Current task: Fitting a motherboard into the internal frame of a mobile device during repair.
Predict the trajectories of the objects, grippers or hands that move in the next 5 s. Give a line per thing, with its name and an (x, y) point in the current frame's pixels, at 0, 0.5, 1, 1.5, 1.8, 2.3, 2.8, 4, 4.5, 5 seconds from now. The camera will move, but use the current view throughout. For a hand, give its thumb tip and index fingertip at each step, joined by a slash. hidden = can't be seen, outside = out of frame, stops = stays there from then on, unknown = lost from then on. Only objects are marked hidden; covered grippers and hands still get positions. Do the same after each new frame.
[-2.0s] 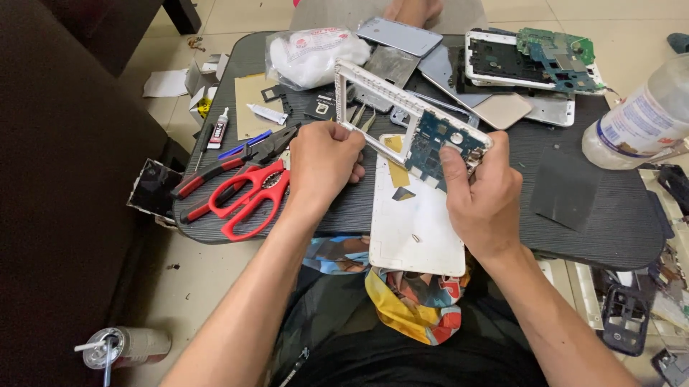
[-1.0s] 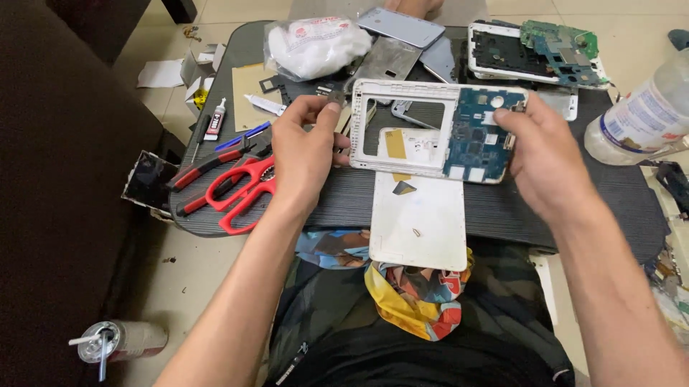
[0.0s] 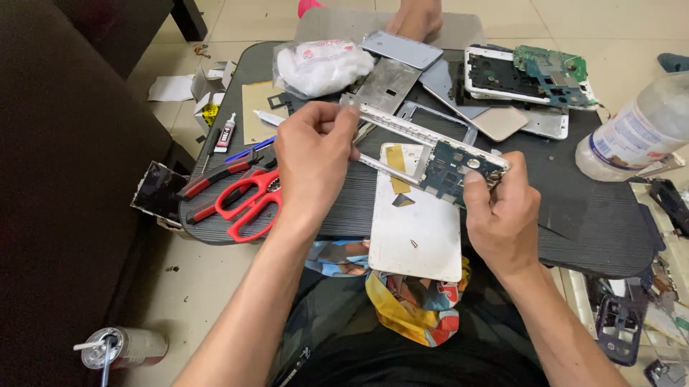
white tablet frame with blue motherboard: (426, 154) (421, 156) (421, 154) (417, 156) (431, 124) (396, 177) (415, 159) (417, 223) (414, 227) (416, 237)
razor blade: (350, 104) (354, 103) (376, 113) (408, 123) (418, 135) (426, 146) (438, 126) (405, 136) (401, 150) (396, 165)
left hand: (353, 112)/(357, 120) (354, 114)/(358, 123) (373, 124)/(377, 131) (401, 136)/(403, 142) (409, 145)/(414, 146) (418, 152)/(419, 150) (427, 130)/(428, 131) (398, 141)/(400, 141) (395, 157)/(397, 155) (387, 166)/(385, 179)
right hand: (475, 170)/(482, 178) (471, 174)/(477, 179) (471, 172)/(477, 179) (457, 173)/(470, 180) (473, 151)/(482, 157) (456, 166)/(445, 161) (456, 153)/(459, 149) (438, 164)/(436, 146) (431, 172)/(430, 151) (427, 182)/(426, 160)

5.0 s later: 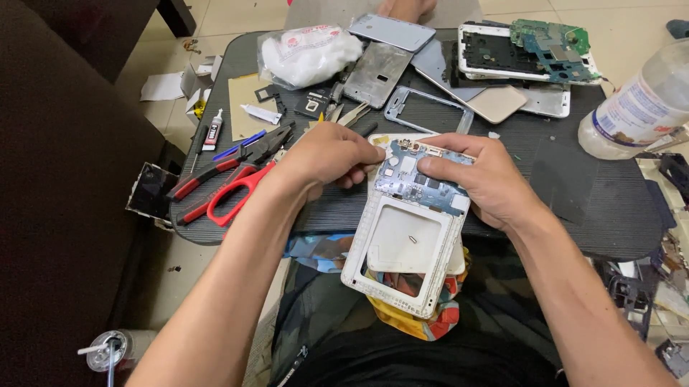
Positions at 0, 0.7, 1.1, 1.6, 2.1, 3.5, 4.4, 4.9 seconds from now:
razor blade: (386, 153) (390, 150) (388, 146) (386, 147) (378, 154) (380, 149) (401, 149) (396, 148)
left hand: (377, 155)/(376, 168) (382, 153)/(388, 147) (378, 155)/(383, 146) (378, 157)/(379, 153) (370, 159)/(375, 154) (371, 161)/(377, 152) (395, 160)/(396, 152) (390, 159)/(390, 154)

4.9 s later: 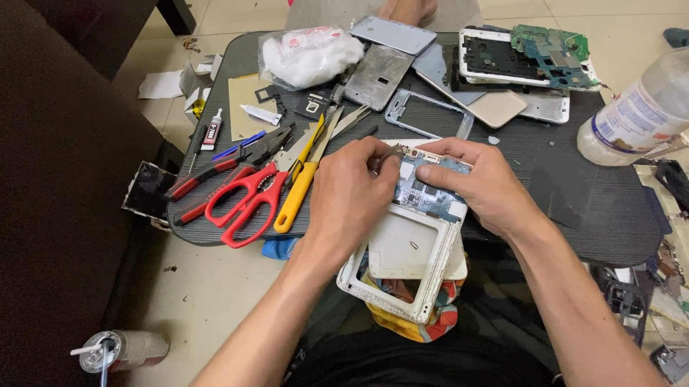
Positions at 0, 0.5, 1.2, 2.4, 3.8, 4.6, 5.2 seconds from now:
white tablet frame with blue motherboard: (406, 231) (406, 231) (406, 230) (435, 193) (504, 191) stops
razor blade: (397, 152) (394, 146) (406, 145) (371, 162) (371, 169) stops
thin black tweezers: (367, 132) (367, 132) (367, 132) (367, 132) (385, 96) (384, 135) (383, 134)
left hand: (392, 162)/(391, 158) (391, 156)/(391, 153) (399, 152)/(399, 148) (368, 166)/(363, 156) (381, 117)/(391, 129) (406, 146)/(402, 135) (403, 145)/(399, 133)
right hand: (413, 176)/(415, 150) (414, 175)/(416, 149) (417, 174)/(419, 148) (479, 112)/(452, 127) (517, 99)/(433, 120) (514, 97)/(450, 112) (512, 95)/(434, 115)

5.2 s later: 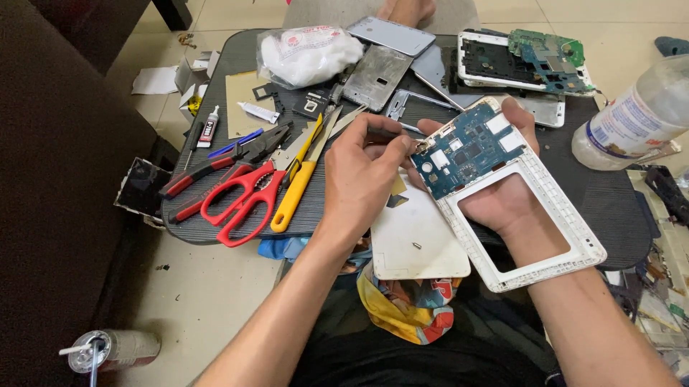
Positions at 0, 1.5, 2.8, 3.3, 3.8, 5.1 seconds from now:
left hand: (404, 145)/(400, 133) (396, 162)/(378, 183) (383, 180)/(376, 170) (392, 179)/(403, 192) (380, 193)/(373, 186) (376, 186)/(371, 183)
right hand: (513, 98)/(434, 117) (489, 112)/(442, 122) (481, 114)/(419, 132) (477, 118)/(405, 149) (475, 117)/(403, 146) (472, 117)/(439, 140)

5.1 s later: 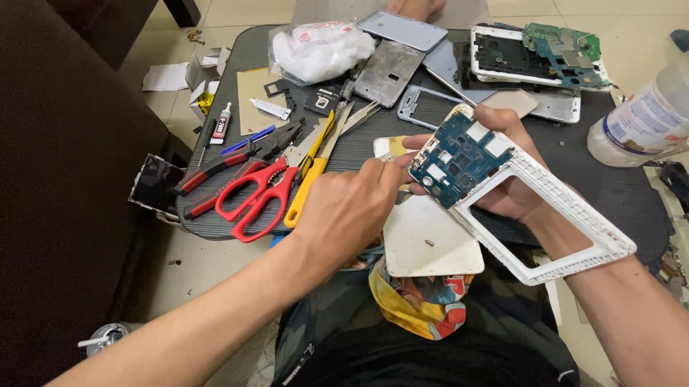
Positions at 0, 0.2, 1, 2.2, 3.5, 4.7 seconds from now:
white tablet frame with blue motherboard: (515, 196) (517, 196) (516, 197) (513, 195) (519, 195) (528, 189)
left hand: (385, 179)/(380, 175) (400, 172)/(391, 192) (384, 185)/(381, 173) (389, 183)/(396, 154) (414, 180)/(413, 178) (379, 146)/(364, 156)
right hand: (485, 108)/(450, 132) (487, 105)/(415, 139) (490, 106)/(432, 135) (484, 108)/(449, 135) (489, 106)/(418, 140) (536, 93)/(459, 100)

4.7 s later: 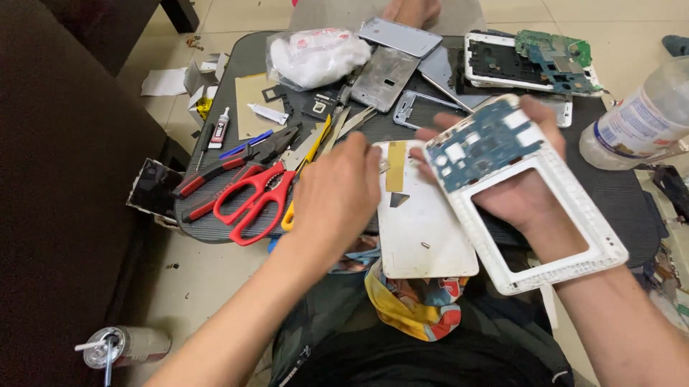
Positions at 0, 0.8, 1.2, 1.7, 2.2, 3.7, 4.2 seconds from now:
white tablet frame with blue motherboard: (520, 193) (485, 219) (462, 210) (443, 206) stops
razor blade: (383, 167) (383, 167) (383, 159) (383, 150) (383, 140) (377, 144) (379, 154)
left hand: (372, 151)/(358, 161) (374, 173)/(357, 157) (376, 167)/(367, 164) (381, 139)/(385, 136) (378, 148)/(381, 143) (374, 152)/(379, 149) (378, 156)/(380, 155)
right hand: (526, 99)/(451, 105) (484, 140)/(475, 146) (461, 135)/(459, 143) (443, 130)/(456, 144) stops

